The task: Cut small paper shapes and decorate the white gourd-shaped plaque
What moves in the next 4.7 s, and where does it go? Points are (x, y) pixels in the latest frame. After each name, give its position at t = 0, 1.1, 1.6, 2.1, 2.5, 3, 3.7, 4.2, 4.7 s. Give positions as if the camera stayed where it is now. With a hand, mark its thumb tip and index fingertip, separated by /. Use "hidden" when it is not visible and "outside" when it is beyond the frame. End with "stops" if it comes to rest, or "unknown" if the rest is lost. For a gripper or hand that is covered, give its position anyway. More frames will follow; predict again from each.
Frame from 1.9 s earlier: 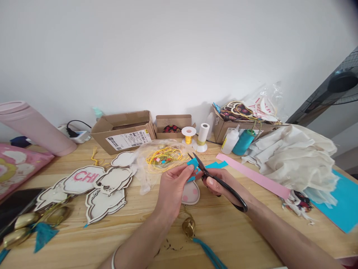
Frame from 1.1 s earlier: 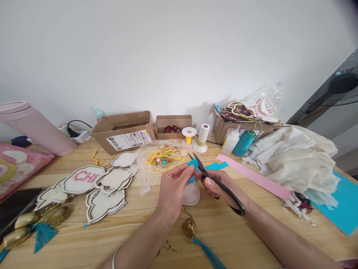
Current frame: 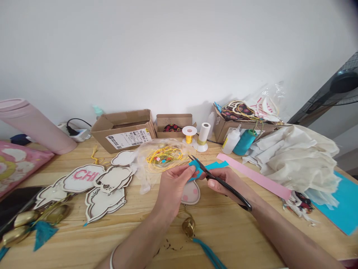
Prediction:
small blue paper piece: (194, 166) (197, 170) (194, 164) (196, 161) (198, 161) (200, 160) (197, 160) (194, 163) (192, 166)
left hand: (196, 167)/(198, 167) (199, 170)/(199, 171) (196, 164)/(198, 167) (199, 162)/(200, 163) (201, 163)/(202, 166) (204, 162)/(204, 165) (201, 161)/(201, 164) (196, 163)/(198, 165) (193, 166)/(193, 169)
right hand: (207, 182)/(203, 188) (211, 188)/(208, 191) (208, 181)/(199, 184) (205, 176)/(203, 187) (205, 175)/(201, 184) (205, 175)/(200, 183) (206, 175)/(200, 182) (206, 176)/(207, 187) (205, 178)/(208, 189)

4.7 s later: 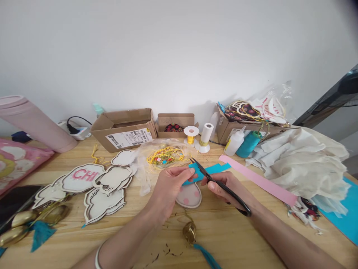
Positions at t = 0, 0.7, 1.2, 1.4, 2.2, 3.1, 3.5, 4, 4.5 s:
black scissors: (217, 183) (219, 186) (220, 187) (221, 188) (221, 189) (222, 188) (224, 180) (226, 180) (225, 177)
small blue paper piece: (194, 169) (194, 173) (194, 174) (194, 175) (195, 175) (196, 175) (193, 175) (206, 177) (207, 174)
left hand: (195, 169)/(195, 171) (194, 172)/(194, 178) (193, 174)/(193, 182) (193, 175)/(193, 182) (195, 176)/(195, 181) (195, 175)/(195, 181) (192, 176)/(192, 183) (207, 185)/(209, 187) (209, 177)/(209, 177)
right hand: (207, 182)/(210, 193) (209, 188)/(209, 196) (221, 196)/(209, 196) (224, 198)/(205, 194) (217, 197)/(210, 198) (221, 198)/(208, 195) (218, 186)/(208, 180) (209, 187)/(210, 170) (208, 177)/(210, 164)

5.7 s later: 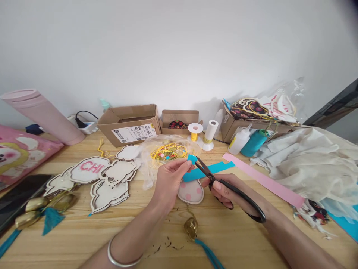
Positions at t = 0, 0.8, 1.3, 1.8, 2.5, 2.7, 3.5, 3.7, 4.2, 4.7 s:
black scissors: (223, 185) (222, 183) (221, 183) (222, 183) (224, 184) (224, 184) (219, 181) (222, 180) (226, 172) (229, 173)
small blue paper piece: (192, 161) (200, 166) (199, 166) (200, 167) (201, 170) (201, 170) (199, 165) (196, 162) (208, 169) (212, 170)
left hand: (192, 161)/(192, 160) (201, 167)/(200, 168) (200, 167)/(201, 168) (201, 168)/(201, 169) (201, 169)/(201, 174) (201, 170)/(202, 174) (199, 166)/(200, 171) (196, 163)/(196, 167) (210, 174)/(211, 174) (214, 175)/(212, 174)
right hand: (212, 181)/(213, 194) (209, 181)/(205, 187) (208, 185)/(203, 185) (209, 185)/(206, 189) (216, 187)/(209, 193) (215, 186)/(210, 193) (215, 188)/(204, 182) (220, 195)/(210, 181) (209, 175)/(212, 163) (212, 180)/(215, 164)

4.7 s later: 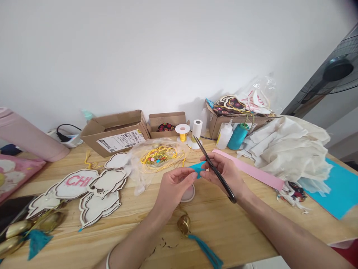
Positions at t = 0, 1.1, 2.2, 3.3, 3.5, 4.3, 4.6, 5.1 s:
black scissors: (214, 168) (208, 178) (202, 178) (201, 178) (202, 177) (208, 176) (212, 176) (213, 177)
small blue paper piece: (197, 168) (181, 162) (186, 164) (185, 165) (185, 165) (188, 167) (191, 168) (191, 169)
left hand: (199, 172)/(199, 171) (181, 162)/(181, 161) (187, 164)/(189, 165) (185, 164)/(189, 166) (185, 163)/(188, 163) (188, 165)/(190, 165) (191, 167)/(191, 167) (191, 168)/(193, 168)
right hand: (197, 177)/(201, 161) (198, 177)/(203, 189) (192, 173)/(187, 182) (192, 175)/(187, 183) (193, 175)/(190, 185) (198, 178)/(196, 185) (202, 179)/(201, 184) (206, 177)/(211, 187)

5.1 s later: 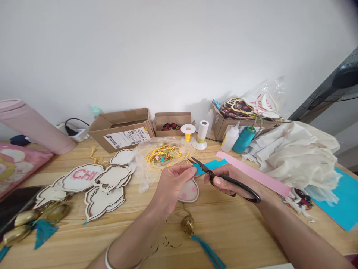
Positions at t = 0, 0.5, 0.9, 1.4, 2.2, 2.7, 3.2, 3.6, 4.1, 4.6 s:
black scissors: (220, 179) (222, 179) (224, 180) (224, 181) (227, 167) (219, 173) (224, 166) (222, 167) (217, 170) (212, 178)
small blue paper piece: (197, 170) (198, 171) (198, 173) (198, 175) (202, 180) (205, 181) (204, 167) (202, 166) (191, 162) (190, 163)
left hand: (197, 168)/(199, 169) (197, 169)/(198, 170) (199, 172)/(198, 173) (199, 173)/(199, 175) (203, 179)/(202, 181) (204, 180)/(206, 183) (207, 173)/(207, 168) (204, 170)/(204, 167) (191, 163)/(191, 162) (192, 164)/(192, 164)
right hand: (213, 178)/(217, 188) (214, 181)/(211, 188) (216, 183)/(214, 191) (218, 184)/(216, 191) (212, 179)/(216, 171) (206, 184)/(207, 171) (207, 168)/(211, 157) (206, 168)/(209, 158) (211, 170)/(201, 167) (204, 177)/(200, 186)

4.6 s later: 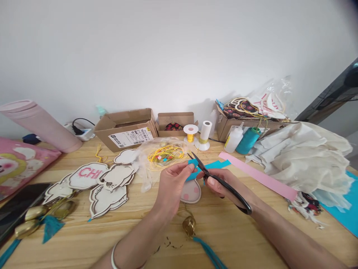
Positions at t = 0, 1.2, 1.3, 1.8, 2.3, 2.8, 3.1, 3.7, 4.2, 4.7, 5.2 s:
black scissors: (215, 179) (217, 180) (218, 180) (222, 181) (223, 182) (214, 178) (211, 180) (225, 168) (230, 169) stops
small blue paper piece: (192, 164) (195, 166) (195, 166) (197, 170) (198, 171) (194, 165) (194, 161) (197, 161) (208, 168) stops
left hand: (195, 165)/(195, 165) (198, 166)/(197, 166) (198, 167)/(197, 166) (200, 169)/(199, 170) (199, 171)/(198, 174) (197, 165)/(199, 166) (197, 162)/(197, 166) (199, 163)/(199, 163) (210, 172)/(209, 172) (204, 166)/(211, 169) (208, 172)/(207, 171)
right hand: (207, 178)/(202, 187) (206, 182)/(205, 188) (208, 181)/(205, 187) (212, 185)/(206, 188) (214, 188)/(210, 191) (208, 181)/(199, 184) (204, 177)/(196, 181) (214, 166)/(211, 159) (212, 169)/(214, 159) (213, 169)/(216, 158) (210, 173)/(212, 160)

